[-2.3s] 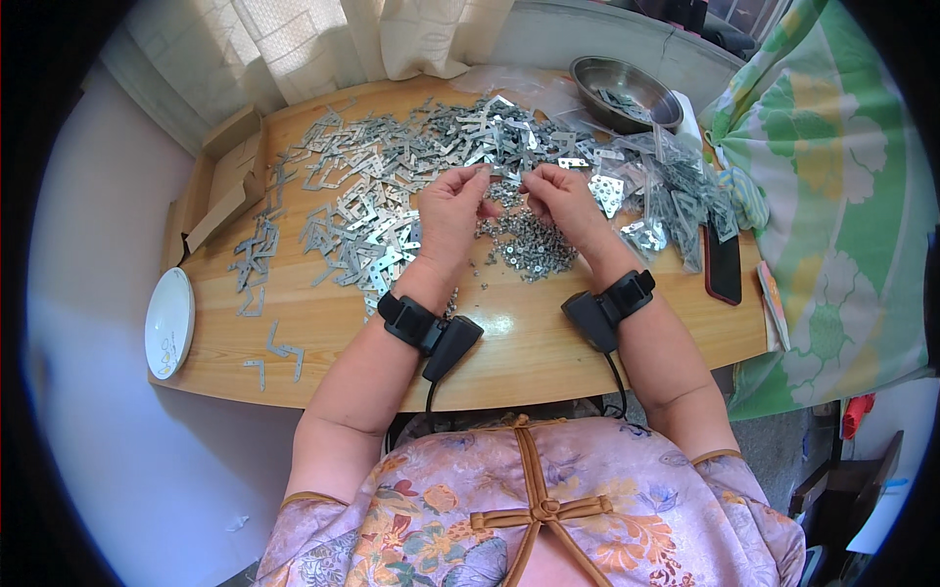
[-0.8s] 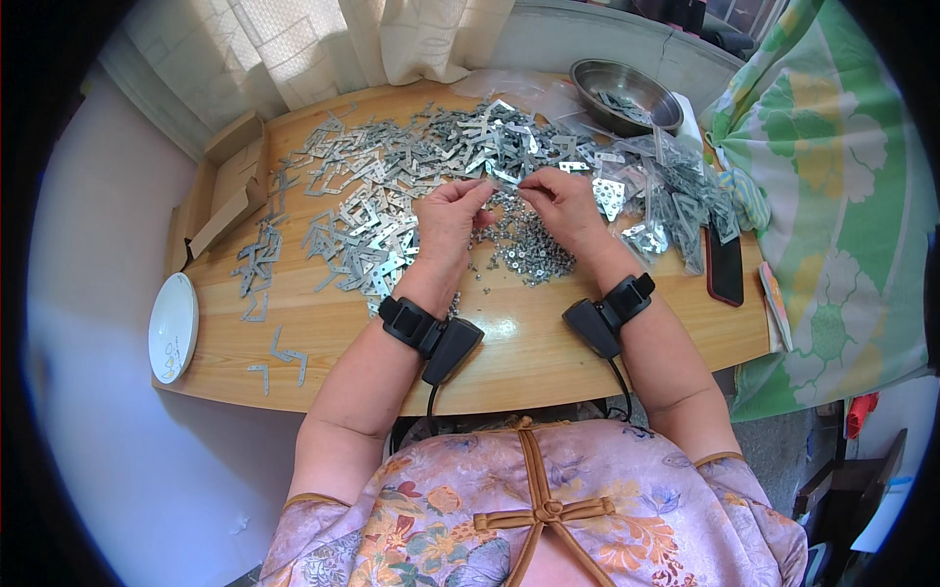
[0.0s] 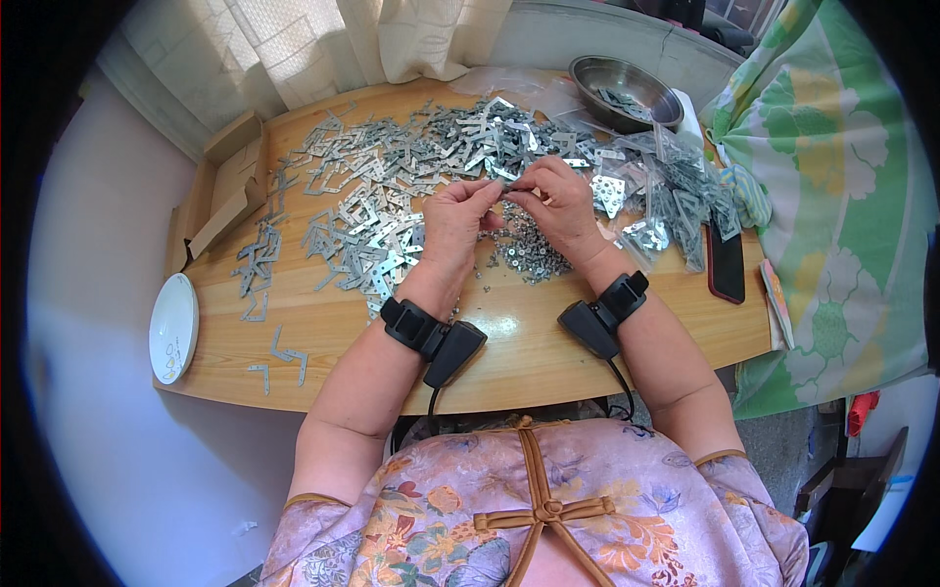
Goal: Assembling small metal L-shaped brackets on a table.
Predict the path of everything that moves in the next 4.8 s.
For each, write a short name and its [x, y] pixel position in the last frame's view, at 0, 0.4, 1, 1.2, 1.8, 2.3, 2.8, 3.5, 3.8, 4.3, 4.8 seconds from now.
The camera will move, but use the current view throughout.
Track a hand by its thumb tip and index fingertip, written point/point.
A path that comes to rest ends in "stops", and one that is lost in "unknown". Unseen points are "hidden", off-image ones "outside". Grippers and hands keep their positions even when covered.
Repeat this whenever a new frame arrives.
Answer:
small metal L-shaped bracket: [504, 188] [506, 188] [502, 185] [502, 183] [509, 176] [510, 175] [509, 177] [518, 170] [525, 166] [528, 165] [509, 171]
left hand: [496, 182]/[497, 185] [499, 182]/[500, 186] [495, 180]/[496, 183] [493, 180]/[496, 181] [502, 179]/[505, 177] [502, 180]/[505, 177] [499, 179]/[504, 180] [513, 189]/[514, 172] [516, 192]/[518, 168] [517, 198]/[525, 169] [503, 186]/[502, 163]
right hand: [513, 197]/[522, 188] [512, 196]/[523, 189] [514, 193]/[522, 187] [515, 191]/[521, 184] [517, 185]/[526, 178] [519, 184]/[527, 178] [518, 186]/[524, 179] [525, 178]/[533, 171] [531, 173]/[536, 165] [537, 168]/[533, 178] [537, 164]/[530, 174]

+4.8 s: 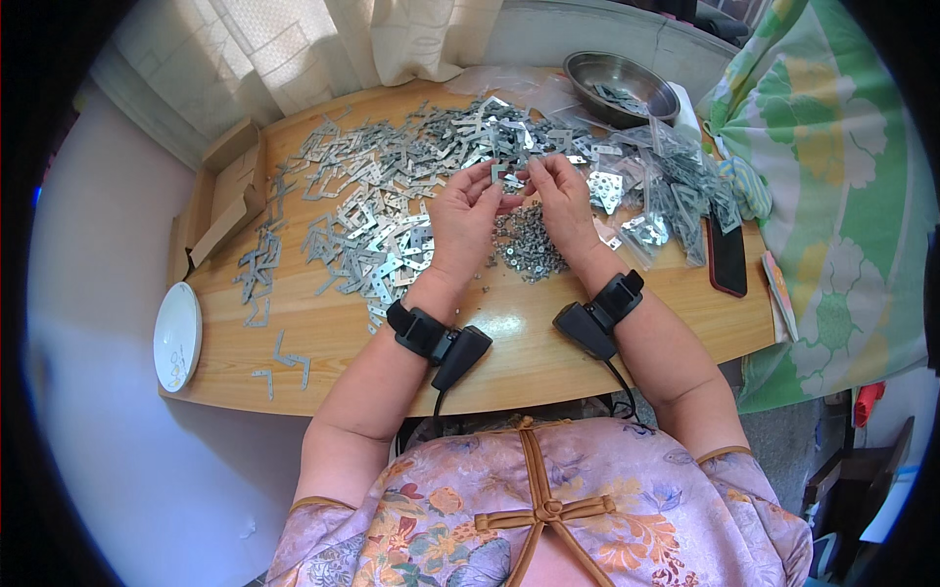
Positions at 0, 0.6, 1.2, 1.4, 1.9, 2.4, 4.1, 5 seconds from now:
small metal L-shaped bracket: [505, 170] [517, 180] [494, 181] [492, 182] [489, 185] [483, 181] [498, 183] [501, 183]
left hand: [500, 185]/[498, 162] [511, 196]/[513, 185] [499, 184]/[500, 181] [498, 185]/[501, 184] [494, 187]/[501, 179] [487, 181]/[491, 180] [495, 185]/[495, 180] [498, 185]/[500, 182]
right hand: [533, 162]/[527, 172] [529, 165]/[526, 168] [521, 223]/[526, 211] [522, 218]/[529, 211] [525, 212]/[523, 208] [522, 201]/[526, 197] [515, 191]/[521, 184] [516, 190]/[526, 185]

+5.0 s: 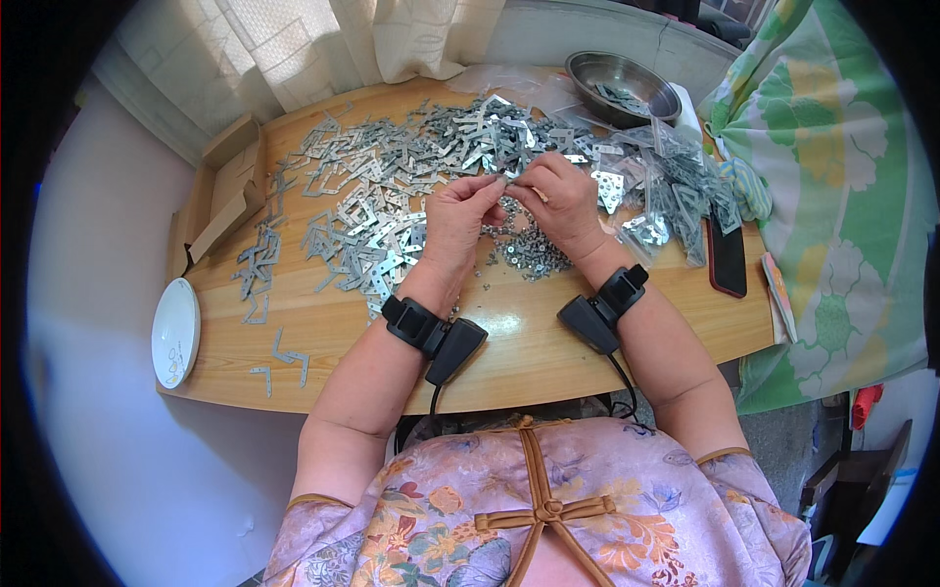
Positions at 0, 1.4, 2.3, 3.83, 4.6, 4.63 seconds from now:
left hand: [500, 183]/[502, 180] [496, 180]/[498, 178] [506, 184]/[505, 174] [481, 182]/[480, 179] [491, 182]/[489, 181] [491, 181]/[489, 180]
right hand: [517, 188]/[528, 183] [517, 186]/[524, 179] [522, 169]/[516, 188] [521, 193]/[523, 186] stops

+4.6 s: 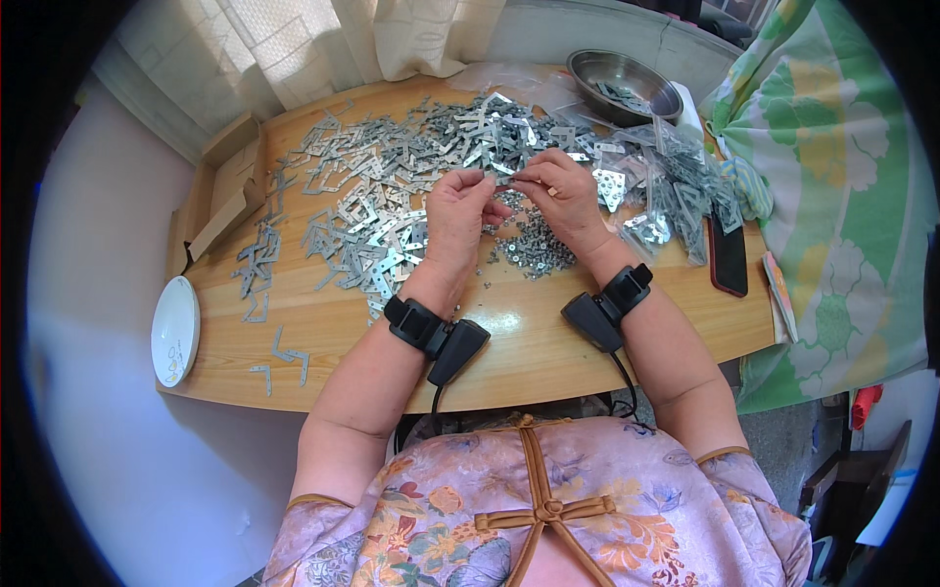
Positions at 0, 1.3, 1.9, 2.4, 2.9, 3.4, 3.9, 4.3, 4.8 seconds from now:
small metal L-shaped bracket: [499, 179] [500, 175] [503, 177] [500, 177] [503, 177] [506, 176] [516, 170] [527, 172] [499, 167]
left hand: [492, 176]/[490, 175] [496, 172]/[492, 172] [498, 175]/[496, 175] [493, 172]/[491, 172] [496, 172]/[493, 174] [499, 172]/[495, 173] [515, 181]/[511, 176] [522, 189]/[522, 177] [491, 171]/[491, 173]
right hand: [520, 186]/[524, 179] [522, 180]/[527, 174] [522, 183]/[529, 176] [524, 180]/[525, 174] [523, 183]/[526, 175] [520, 175]/[526, 172] [522, 165]/[532, 170] [530, 157]/[529, 173] [528, 165]/[529, 176]

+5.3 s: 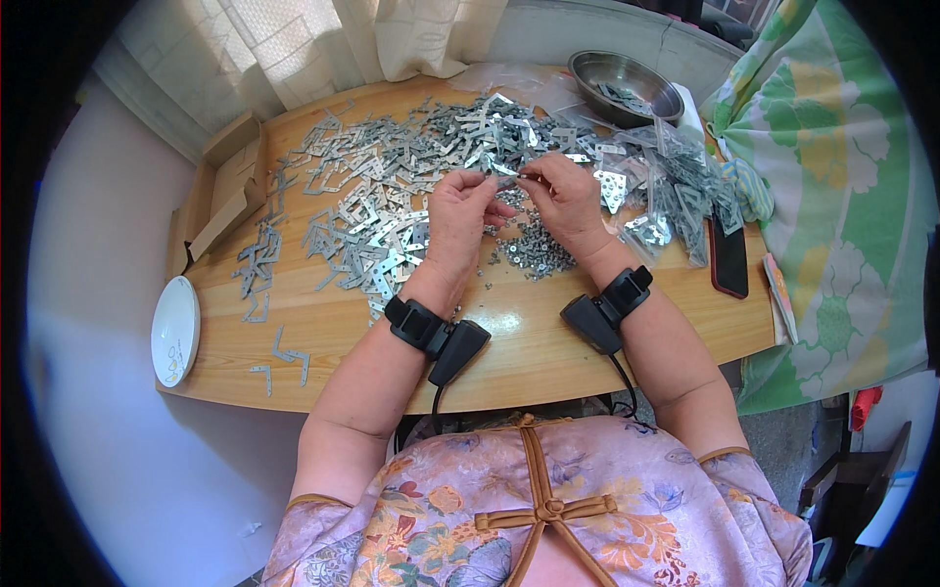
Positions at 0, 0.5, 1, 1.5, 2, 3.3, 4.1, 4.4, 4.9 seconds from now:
left hand: [495, 177]/[494, 180] [512, 184]/[507, 183] [518, 187]/[513, 189] [513, 187]/[507, 188] [500, 181]/[500, 184] [440, 228]/[438, 201] [435, 217]/[422, 213] [434, 217]/[413, 213] [447, 190]/[432, 198]
right hand: [525, 180]/[530, 174] [526, 172]/[538, 179] [528, 169]/[529, 187] [526, 167]/[520, 196] [521, 173]/[517, 186] [524, 209]/[525, 197] [518, 217]/[523, 212] [521, 205]/[522, 199] [517, 196]/[512, 190]

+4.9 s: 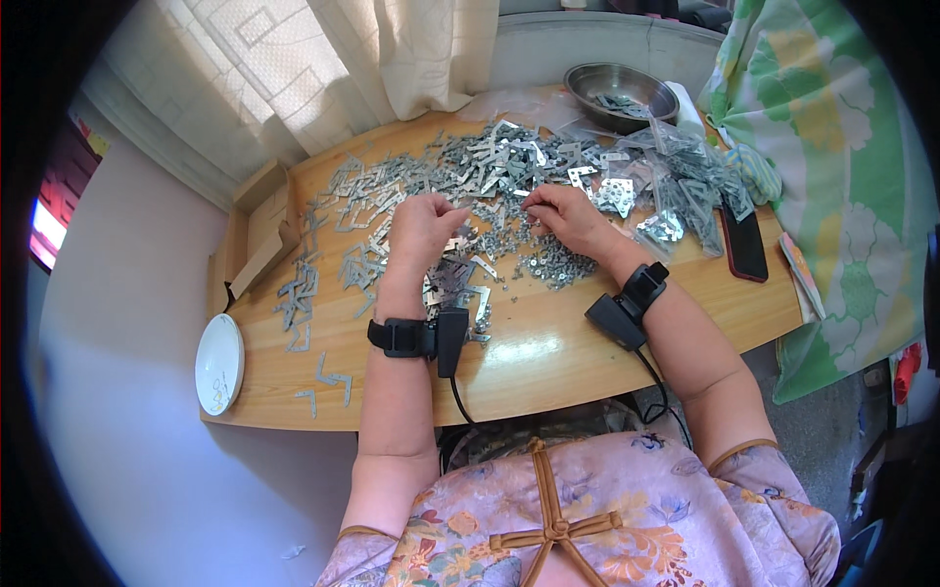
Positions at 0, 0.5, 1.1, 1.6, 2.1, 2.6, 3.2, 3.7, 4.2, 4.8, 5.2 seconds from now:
small metal L-shaped bracket: [457, 211] [510, 207] [511, 206] [491, 194] [495, 204] [503, 202] [505, 202] [506, 201] [509, 201] stops
left hand: [467, 215]/[454, 224] [515, 213]/[508, 212] [514, 210]/[514, 207] [495, 198]/[499, 197] [499, 197]/[505, 199] [505, 202]/[509, 193] [503, 201]/[506, 194] [500, 199]/[504, 191] [502, 198]/[508, 192] [507, 199]/[513, 194] [512, 200]/[518, 196]
right hand: [532, 213]/[527, 208] [532, 197]/[529, 194] [533, 198]/[531, 193] [548, 182]/[545, 177] [536, 195]/[537, 190] [532, 200]/[533, 194] [534, 203]/[532, 199] [534, 203]/[531, 196] [531, 203]/[530, 199] stops

